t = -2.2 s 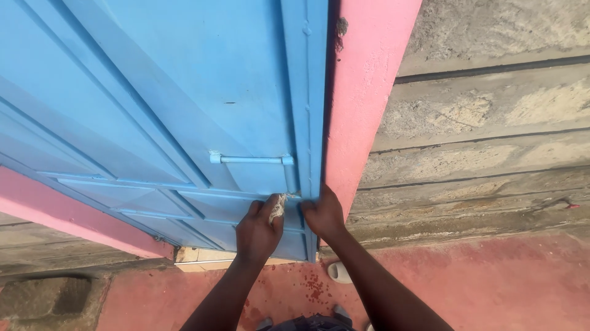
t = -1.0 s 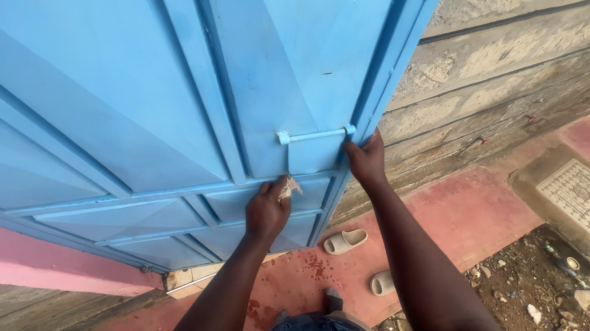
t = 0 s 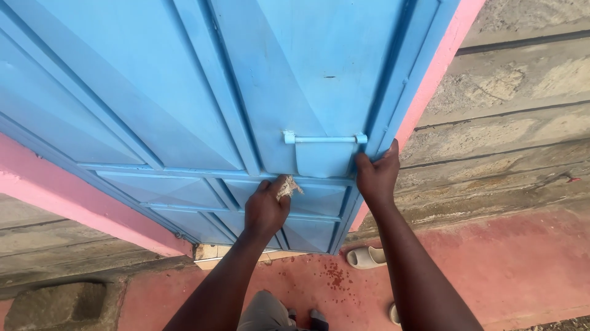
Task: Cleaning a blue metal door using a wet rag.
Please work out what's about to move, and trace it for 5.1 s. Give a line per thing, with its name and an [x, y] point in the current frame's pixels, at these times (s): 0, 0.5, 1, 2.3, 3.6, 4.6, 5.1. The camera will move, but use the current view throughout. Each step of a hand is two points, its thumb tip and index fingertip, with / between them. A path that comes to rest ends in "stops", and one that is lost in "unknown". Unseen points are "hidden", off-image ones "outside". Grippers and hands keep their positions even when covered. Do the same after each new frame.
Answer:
frayed off-white rag: [288, 188] [275, 186] [254, 181] [270, 185] [291, 186] [314, 191] [276, 183]
blue metal door: [175, 124] [187, 125] [179, 124] [186, 123] [189, 122] [178, 122] [169, 109]
left hand: [284, 196]/[283, 174] [273, 188]/[266, 176] [256, 183]/[246, 180] [273, 196]/[267, 179] [292, 198]/[287, 180] [314, 201]/[311, 182] [274, 194]/[273, 176]

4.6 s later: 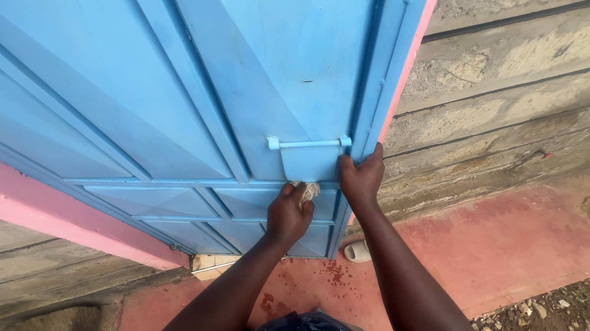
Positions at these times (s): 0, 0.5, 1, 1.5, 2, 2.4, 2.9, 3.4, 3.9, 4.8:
frayed off-white rag: [307, 191] [269, 186] [254, 186] [248, 195] [246, 193] [250, 192] [254, 191] [252, 196] [244, 196] [249, 183]
blue metal door: [166, 131] [160, 119] stops
left hand: [308, 202]/[303, 183] [268, 197]/[266, 179] [251, 197]/[251, 179] [247, 205]/[255, 191] [239, 202]/[240, 179] [245, 191]/[250, 189] [247, 197]/[254, 183] [248, 193]/[256, 186] [242, 188]/[247, 184] [219, 196]/[221, 182]
right hand: [347, 157]/[361, 145] [353, 157]/[367, 140] [327, 184]/[357, 174] [242, 200]/[251, 188] [250, 192]/[250, 193] [246, 185]/[252, 189] [241, 187]/[250, 188] [255, 194]/[255, 181] [236, 205]/[244, 185] [248, 189]/[254, 173]

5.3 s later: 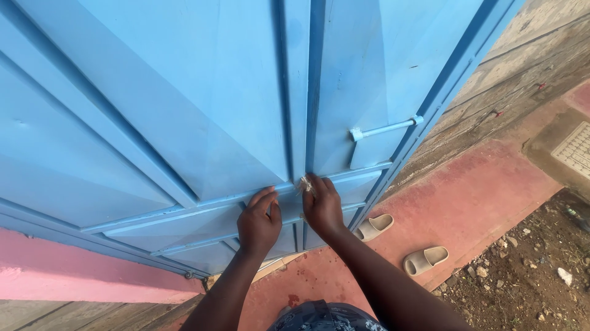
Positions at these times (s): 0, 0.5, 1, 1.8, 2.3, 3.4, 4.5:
frayed off-white rag: [306, 184] [308, 185] [304, 187] [315, 184] [385, 167] [380, 172] [313, 203]
left hand: [275, 202]/[275, 193] [270, 202]/[272, 195] [271, 203]/[272, 198] [274, 205]/[274, 201] [268, 208]/[270, 205] [265, 204]/[266, 200] [282, 224]/[273, 216]
right hand: [308, 190]/[308, 173] [308, 190]/[310, 180] [307, 191]/[308, 179] [321, 186]/[323, 177] [378, 168]/[384, 167] [374, 171]/[383, 170] [312, 200]/[313, 195]

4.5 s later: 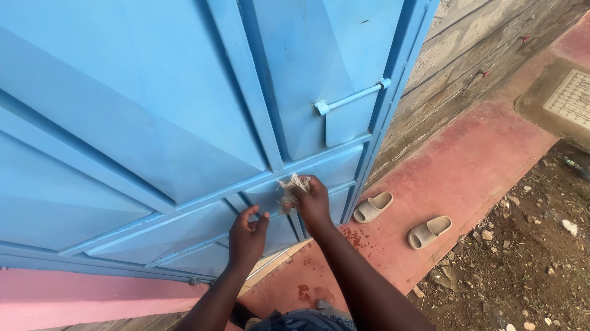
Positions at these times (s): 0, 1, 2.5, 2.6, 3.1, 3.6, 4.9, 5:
frayed off-white rag: [293, 190] [292, 198] [278, 196] [259, 204] [282, 191] [268, 194] [336, 176] [355, 167]
left hand: [267, 216]/[258, 209] [284, 198]/[284, 196] [226, 202]/[229, 193] stops
right hand: [292, 187]/[293, 182] [284, 206]/[292, 195] [271, 202]/[284, 190] [253, 211]/[265, 198] [273, 199]/[284, 190] [265, 204]/[270, 187] [330, 181]/[340, 172] [346, 171]/[356, 165]

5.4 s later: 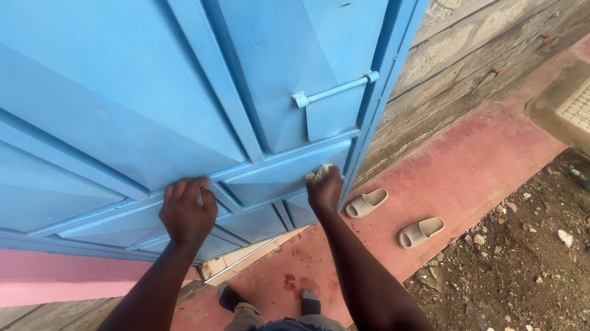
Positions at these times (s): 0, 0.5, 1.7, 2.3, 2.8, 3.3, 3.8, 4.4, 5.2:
frayed off-white rag: [319, 174] [351, 166] [288, 178] [289, 169] [247, 190] [241, 193] [256, 168] [253, 163] [237, 140]
right hand: [310, 178]/[324, 170] [341, 169]/[354, 165] [273, 183]/[288, 178] [280, 174]/[296, 168] [244, 202]/[252, 187] [239, 204]/[247, 187] [250, 178]/[264, 159] [246, 174]/[255, 155] [229, 153]/[242, 128]

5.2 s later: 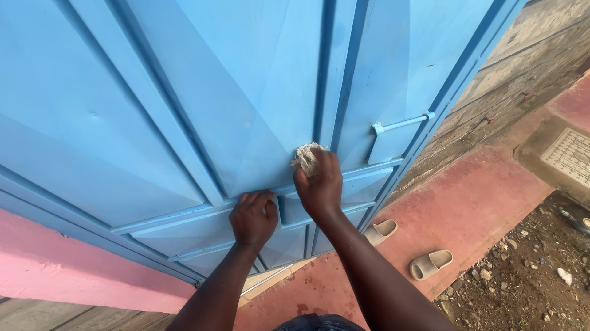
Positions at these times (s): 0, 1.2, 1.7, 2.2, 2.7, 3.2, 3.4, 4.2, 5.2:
frayed off-white rag: [308, 159] [270, 159] [269, 154] [266, 148] [242, 152] [222, 158] [224, 164] [291, 138] [301, 134]
left hand: [268, 202]/[271, 196] [217, 212]/[218, 202] [206, 215]/[207, 202] [202, 212]/[206, 205] stops
right hand: [301, 169]/[313, 150] [266, 169]/[274, 149] [261, 165]/[273, 147] [257, 158]/[272, 138] [236, 163]/[245, 143] [220, 173]/[224, 151] [225, 178]/[227, 158] [282, 148]/[293, 130] [292, 142]/[305, 125]

